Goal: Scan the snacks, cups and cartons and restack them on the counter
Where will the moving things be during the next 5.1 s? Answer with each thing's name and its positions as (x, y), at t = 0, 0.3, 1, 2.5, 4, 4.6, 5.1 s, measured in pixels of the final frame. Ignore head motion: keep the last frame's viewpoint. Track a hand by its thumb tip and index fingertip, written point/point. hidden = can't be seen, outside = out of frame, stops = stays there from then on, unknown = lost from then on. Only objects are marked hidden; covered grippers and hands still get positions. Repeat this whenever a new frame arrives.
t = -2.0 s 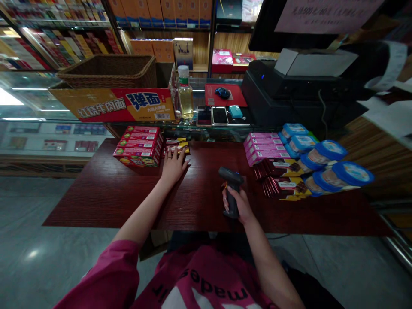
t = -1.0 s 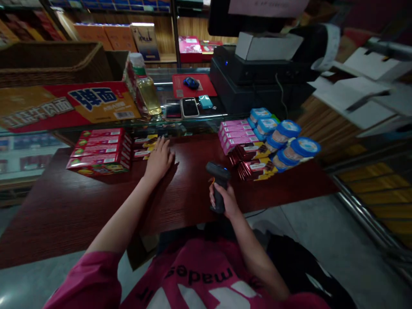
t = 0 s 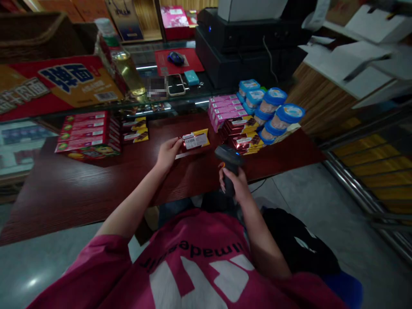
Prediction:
black handheld barcode scanner: (229, 164) (192, 155) (192, 155) (193, 156) (237, 161) (188, 153) (189, 154)
brown and yellow snack packet: (194, 141) (172, 143) (173, 144) (136, 137) stops
brown and yellow snack packet: (241, 124) (241, 124) (241, 124) (241, 124) (212, 132) (174, 141) (172, 141)
left hand: (184, 139)/(187, 142) (165, 142)/(169, 143) (165, 147)/(167, 145) (145, 146)/(140, 135) (199, 137)/(202, 130) (162, 142)/(166, 140) (162, 144)/(163, 140)
right hand: (223, 169)/(222, 167) (186, 158)/(189, 159) (186, 158)/(187, 159) (187, 158)/(187, 159) (231, 164)/(230, 164) (184, 155)/(187, 157) (185, 156)/(186, 157)

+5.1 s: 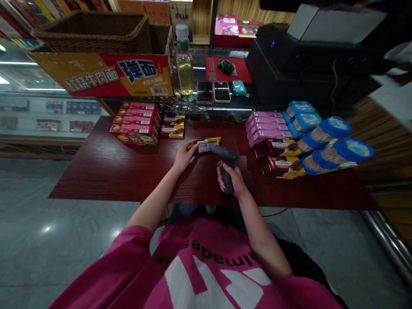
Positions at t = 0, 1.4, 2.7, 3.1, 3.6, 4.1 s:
black handheld barcode scanner: (226, 163) (225, 164) (268, 178) (307, 197) (245, 172) (220, 160)
brown and yellow snack packet: (208, 145) (175, 132) stops
brown and yellow snack packet: hidden (282, 144) (282, 144) (286, 146) (226, 148) (208, 146)
left hand: (198, 146)/(199, 142) (184, 146)/(179, 131) (238, 155)/(248, 141) (266, 154)/(276, 146) (217, 145)/(216, 148) (201, 142)/(202, 146)
right hand: (223, 165)/(221, 165) (222, 166)/(219, 166) (260, 181)/(257, 177) (299, 198)/(293, 193) (239, 177)/(237, 175) (217, 161)/(216, 165)

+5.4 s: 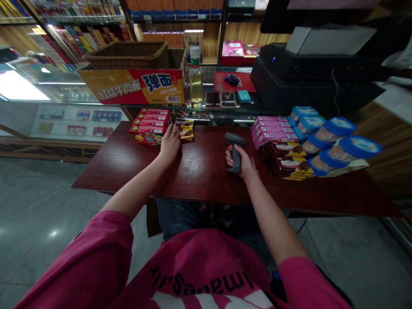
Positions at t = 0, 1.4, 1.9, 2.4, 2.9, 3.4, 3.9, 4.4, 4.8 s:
black handheld barcode scanner: (235, 148) (251, 171) (297, 174) (240, 144) (224, 145) (229, 146) stops
brown and yellow snack packet: hidden hidden (291, 144) (218, 138) (210, 136) (206, 136) (188, 132) (186, 131) (185, 126)
left hand: (179, 138)/(185, 129) (279, 147)/(297, 145) (268, 151)/(287, 150) (209, 134)/(209, 133) (202, 136)/(203, 132) (197, 141)/(199, 136) (178, 137)/(182, 134) (190, 145)/(193, 133) (194, 136)/(190, 124)
right hand: (233, 145)/(231, 149) (248, 150)/(243, 157) (294, 176)/(285, 173) (239, 144)/(235, 147) (222, 145)/(221, 149) (228, 145)/(225, 148) (230, 144)/(227, 146) (228, 143)/(225, 146) (228, 141)/(224, 144)

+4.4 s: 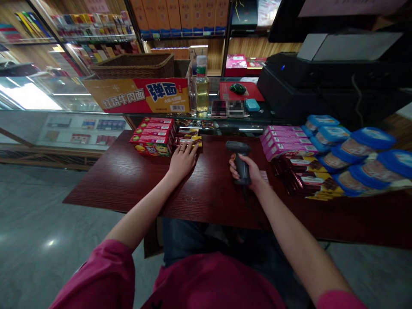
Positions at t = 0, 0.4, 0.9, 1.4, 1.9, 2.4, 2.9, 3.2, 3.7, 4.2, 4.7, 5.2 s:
black handheld barcode scanner: (239, 157) (239, 155) (238, 155) (258, 156) (352, 215) (320, 196) (245, 159) (238, 162) (239, 162) stops
brown and yellow snack packet: (191, 142) (190, 136) (190, 133) (187, 141) (187, 141) (187, 141) hidden hidden hidden hidden hidden hidden
brown and yellow snack packet: hidden hidden (315, 180) (315, 180) (318, 182) (280, 177) (208, 147) (210, 147) (212, 148) (193, 143) (191, 143) (187, 143)
left hand: (195, 156)/(199, 144) (199, 146)/(195, 134) (198, 143)/(194, 134) (215, 153)/(222, 141) (295, 185)/(318, 181) (255, 174)/(267, 170) (200, 147)/(202, 146) (203, 148)/(204, 146) (204, 152)/(203, 145) (180, 147)/(182, 144) (187, 152)/(188, 138) (196, 153)/(193, 143)
right hand: (238, 156)/(234, 158) (238, 153)/(233, 157) (238, 152)/(233, 156) (255, 158)/(249, 158) (343, 217)/(335, 210) (312, 199)/(305, 193) (242, 158)/(238, 158) (236, 162)/(232, 164) (236, 163)/(232, 164) (241, 161)/(236, 161) stops

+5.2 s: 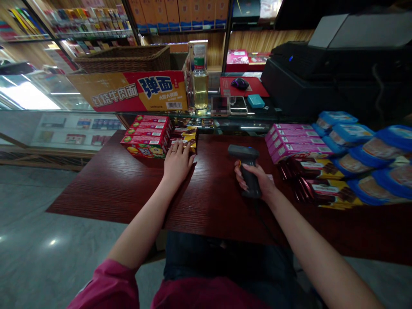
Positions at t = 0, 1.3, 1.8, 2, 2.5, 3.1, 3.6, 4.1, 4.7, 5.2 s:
black handheld barcode scanner: (247, 166) (366, 223) (286, 191) (248, 179) (249, 178) (252, 179) (251, 179) (251, 179) (248, 178) (268, 174)
brown and yellow snack packet: hidden (328, 168) (240, 161) (226, 156) (226, 161) (197, 135) (191, 141) (187, 139) (185, 135) (184, 141)
left hand: (194, 155)/(191, 144) (296, 174)/(319, 167) (229, 162)/(228, 157) (217, 157)/(218, 154) (217, 159)/(219, 155) (190, 147)/(192, 138) (181, 152)/(188, 142) (198, 156)/(194, 140) (201, 145)/(193, 131) (226, 161)/(231, 143)
right hand: (243, 166)/(238, 165) (363, 226)/(344, 214) (282, 197)/(274, 192) (246, 181)/(241, 182) (243, 178)/(240, 181) (247, 178)/(243, 179) (246, 178)/(240, 179) (246, 178)/(241, 179) (244, 176)/(239, 178) (268, 177)/(257, 175)

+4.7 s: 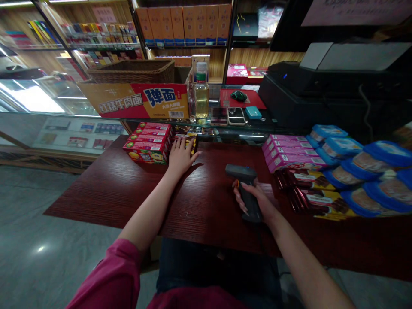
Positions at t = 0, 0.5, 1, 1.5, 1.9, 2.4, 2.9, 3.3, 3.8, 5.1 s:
black handheld barcode scanner: (245, 186) (264, 183) (404, 277) (272, 202) (235, 182) (238, 184) (241, 184) (241, 185) (240, 184) (320, 196)
brown and yellow snack packet: hidden (331, 204) (346, 211) (236, 175) (215, 168) (217, 168) (191, 151) (188, 153) (186, 151) (200, 158)
left hand: (200, 153)/(193, 139) (224, 169)/(229, 152) (305, 209)/(328, 206) (218, 168)/(219, 165) (208, 162)/(208, 162) (207, 165)/(208, 160) (179, 155)/(182, 150) (176, 160)/(183, 152) (191, 164)/(192, 148) (259, 189)/(276, 175)
right hand: (240, 184)/(236, 186) (263, 185)/(254, 183) (399, 278)/(372, 259) (267, 207)/(260, 203) (231, 182)/(230, 184) (235, 183)/(232, 185) (238, 182)/(233, 184) (238, 181)/(233, 184) (237, 181)/(233, 185) (314, 198)/(301, 190)

